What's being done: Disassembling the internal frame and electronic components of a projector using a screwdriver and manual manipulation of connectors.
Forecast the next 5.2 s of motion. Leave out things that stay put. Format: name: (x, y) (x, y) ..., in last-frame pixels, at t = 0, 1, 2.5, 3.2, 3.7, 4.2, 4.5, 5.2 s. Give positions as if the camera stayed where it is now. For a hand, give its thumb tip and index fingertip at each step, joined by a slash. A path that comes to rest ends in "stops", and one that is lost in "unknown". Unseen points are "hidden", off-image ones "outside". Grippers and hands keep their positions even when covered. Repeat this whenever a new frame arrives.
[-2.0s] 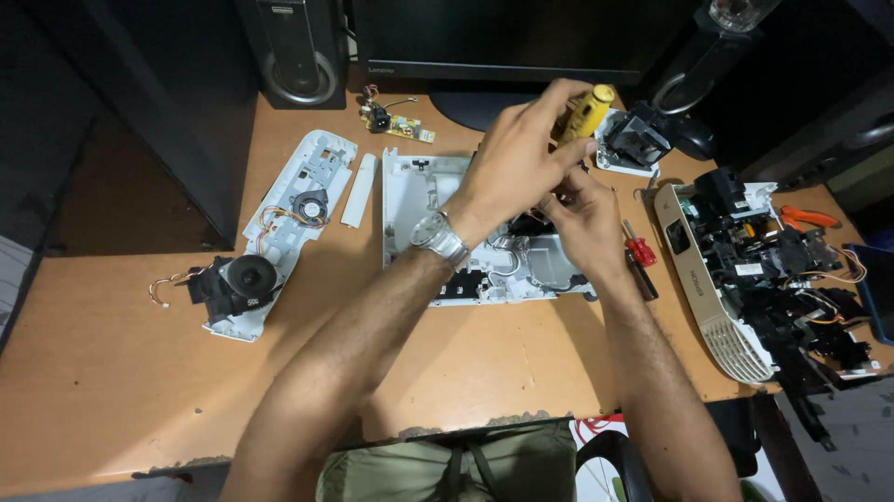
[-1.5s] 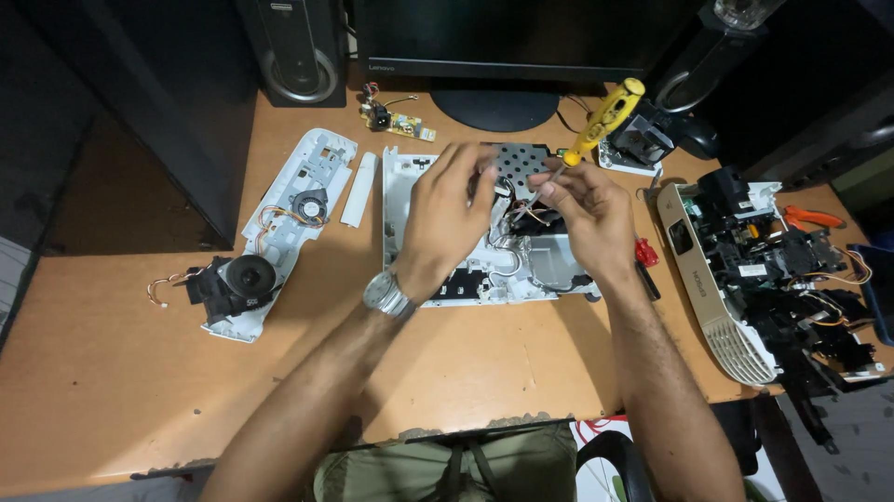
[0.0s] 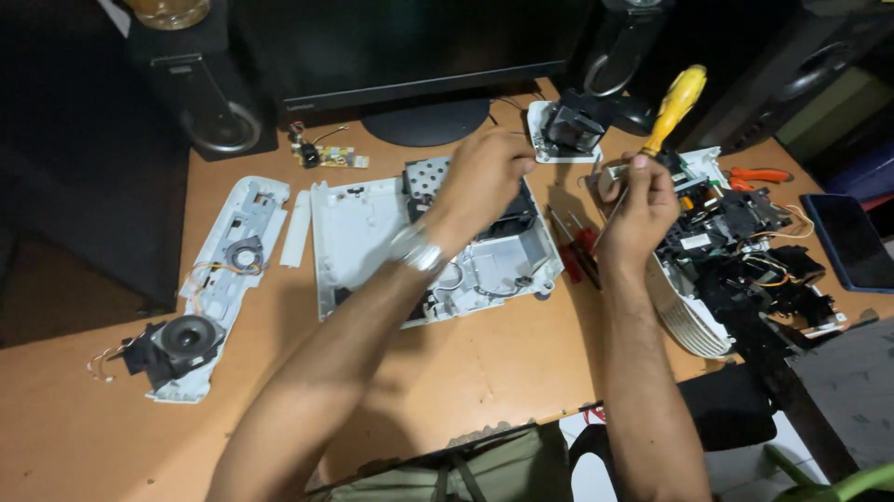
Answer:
yellow-handled screwdriver: (652, 146) (602, 166) (596, 209) (573, 325) (630, 276) (529, 173) (515, 179) (553, 213)
white projector bottom chassis: (433, 244) (433, 244) (433, 240) (434, 261) (438, 260) (443, 258) (440, 265) (446, 222)
left hand: (528, 161)/(534, 157) (542, 157)/(541, 151) (320, 232)/(312, 226) (358, 182)/(363, 183) (344, 188)/(342, 171) (369, 292)/(320, 286) (383, 280)/(328, 283) (385, 177)/(369, 175)
right hand: (643, 156)/(627, 154) (593, 173)/(580, 197) (555, 221)/(568, 240) (542, 339)/(550, 353) (597, 278)/(585, 302) (517, 186)/(528, 204) (497, 191)/(508, 212) (525, 216)/(532, 233)

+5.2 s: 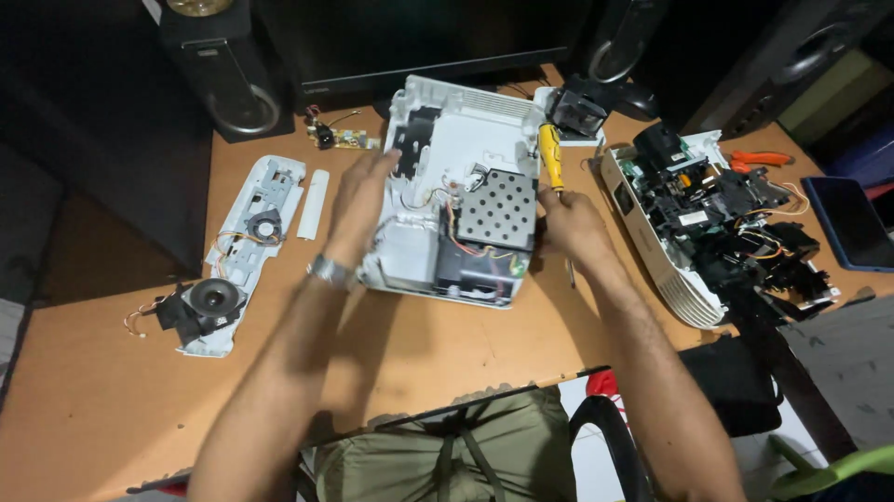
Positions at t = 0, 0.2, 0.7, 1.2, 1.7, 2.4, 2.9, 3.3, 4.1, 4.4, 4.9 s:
yellow-handled screwdriver: (557, 187) (551, 193) (535, 202) (531, 199) (574, 142) (510, 181) (504, 190) (497, 203) (495, 202) (482, 208) (484, 214)
white projector bottom chassis: (455, 192) (452, 190) (438, 196) stops
left hand: (400, 147)/(383, 148) (407, 129)/(397, 131) (411, 124)/(411, 142) (410, 128)/(407, 141) (416, 166)/(416, 148) (491, 241)/(493, 237) (487, 245)/(488, 241) (483, 247)/(480, 241) (487, 243)/(482, 250) (487, 239)/(483, 242) (486, 242)/(482, 241)
right hand: (531, 189)/(537, 208) (534, 192)/(531, 215) (517, 200)/(517, 226) (515, 201)/(517, 223) (569, 146)/(546, 165) (527, 129)/(486, 143) (520, 130)/(484, 160) (500, 154)/(480, 183) (495, 165)/(494, 213) (487, 152)/(467, 163) (491, 163)/(471, 153)

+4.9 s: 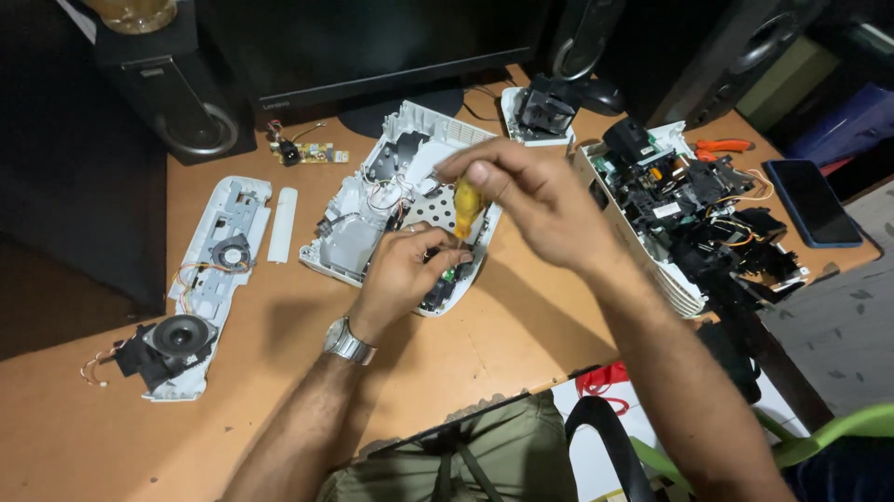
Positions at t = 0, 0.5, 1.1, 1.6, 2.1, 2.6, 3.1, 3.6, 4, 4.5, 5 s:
yellow-handled screwdriver: (462, 230) (463, 223) (468, 222) (469, 221) (465, 229) (469, 222) (522, 196) (603, 169) (580, 187) (593, 190) (595, 192)
left hand: (466, 253)/(462, 252) (469, 252)/(463, 240) (472, 247)/(459, 244) (468, 249)/(465, 248) (459, 245)/(450, 251) (463, 253)/(452, 248) (486, 270)/(481, 250) (506, 254)/(508, 246) (523, 188)/(517, 183) (530, 160)/(539, 154) (524, 168)/(532, 161)
right hand: (466, 177)/(444, 167) (463, 185)/(446, 164) (458, 203)/(457, 162) (479, 190)/(460, 140) (450, 252)/(466, 217) (467, 240)/(486, 196) (504, 216)/(527, 176) (580, 183)/(607, 156) (570, 193)/(573, 184) (586, 195)/(595, 185) (593, 195)/(597, 189)

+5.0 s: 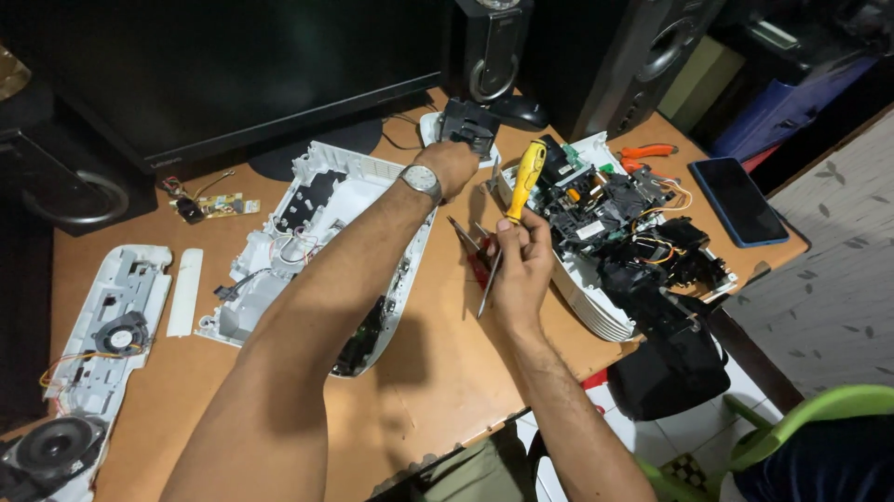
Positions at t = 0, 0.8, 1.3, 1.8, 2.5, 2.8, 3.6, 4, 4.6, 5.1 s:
yellow-handled screwdriver: (513, 218) (497, 224) (449, 261) (449, 265) (450, 262) (449, 262) (448, 261) (445, 265) (477, 279) (486, 277)
black power module with wires: (356, 344) (356, 344) (356, 344) (338, 329) (339, 327) (337, 328) (331, 328) (328, 329) (317, 334) (317, 334)
left hand: (453, 192)/(459, 184) (424, 148)/(430, 150) (233, 262)/(238, 265) (350, 356)/(269, 280) (358, 360)/(278, 280) (354, 358)/(271, 283) (354, 358)/(271, 278) (361, 359)/(273, 276) (316, 342)/(221, 271) (288, 327)/(223, 275)
right hand: (509, 222)/(515, 214) (490, 229)/(501, 219) (442, 276)/(453, 253) (447, 279)/(455, 260) (450, 278)/(453, 261) (449, 278)/(453, 260) (438, 279)/(453, 248) (439, 277)/(448, 246) (453, 295)/(462, 281) (468, 282)/(482, 275)

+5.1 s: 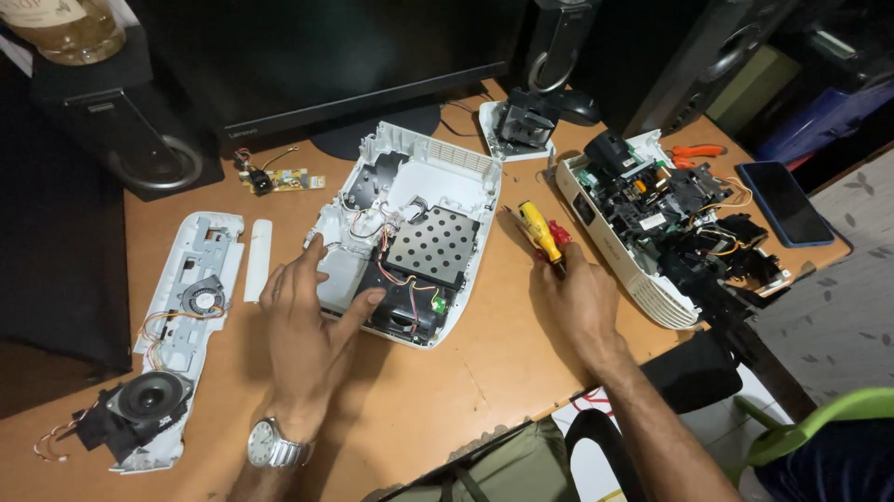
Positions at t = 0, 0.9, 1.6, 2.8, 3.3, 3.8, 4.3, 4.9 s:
yellow-handled screwdriver: (556, 259) (527, 276) (527, 266) stops
white projector bottom chassis: (402, 231) (402, 231) (402, 231) (403, 244) (415, 240) (402, 273) (392, 294) (386, 305)
left hand: (382, 294)/(320, 241) (317, 264)/(293, 242) (314, 206)/(317, 193) (432, 141)/(407, 152) (380, 121)/(349, 138) (290, 223)/(269, 239) (273, 294)/(255, 317) (267, 308)/(262, 336)
right hand: (539, 263)/(549, 258) (525, 281)/(536, 273) (489, 339)/(485, 320) (442, 374)/(420, 355) (529, 342)/(508, 340) (561, 253)/(517, 262) (509, 225)/(476, 233) (469, 232)/(473, 246)

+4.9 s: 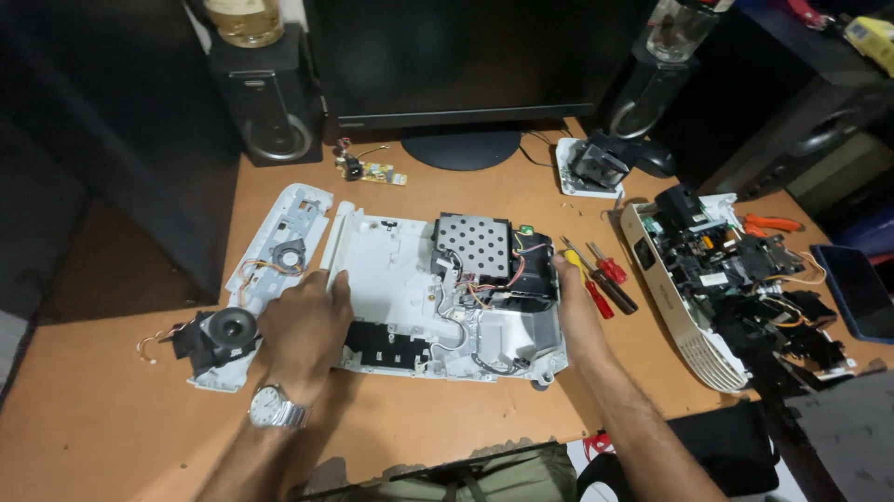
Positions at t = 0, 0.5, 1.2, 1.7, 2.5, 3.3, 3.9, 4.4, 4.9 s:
black power module with wires: (529, 269) (529, 269) (528, 279) (531, 272) (537, 284) stops
left hand: (341, 276)/(328, 300) (336, 268)/(315, 279) (536, 497)/outside unknown
right hand: (540, 244)/(535, 262) (531, 280)/(568, 216) (525, 312)/(522, 214) (526, 321)/(530, 211) (518, 332)/(541, 233) (518, 337)/(533, 235) (518, 336)/(532, 234) (518, 337)/(534, 235) (516, 338)/(541, 241)

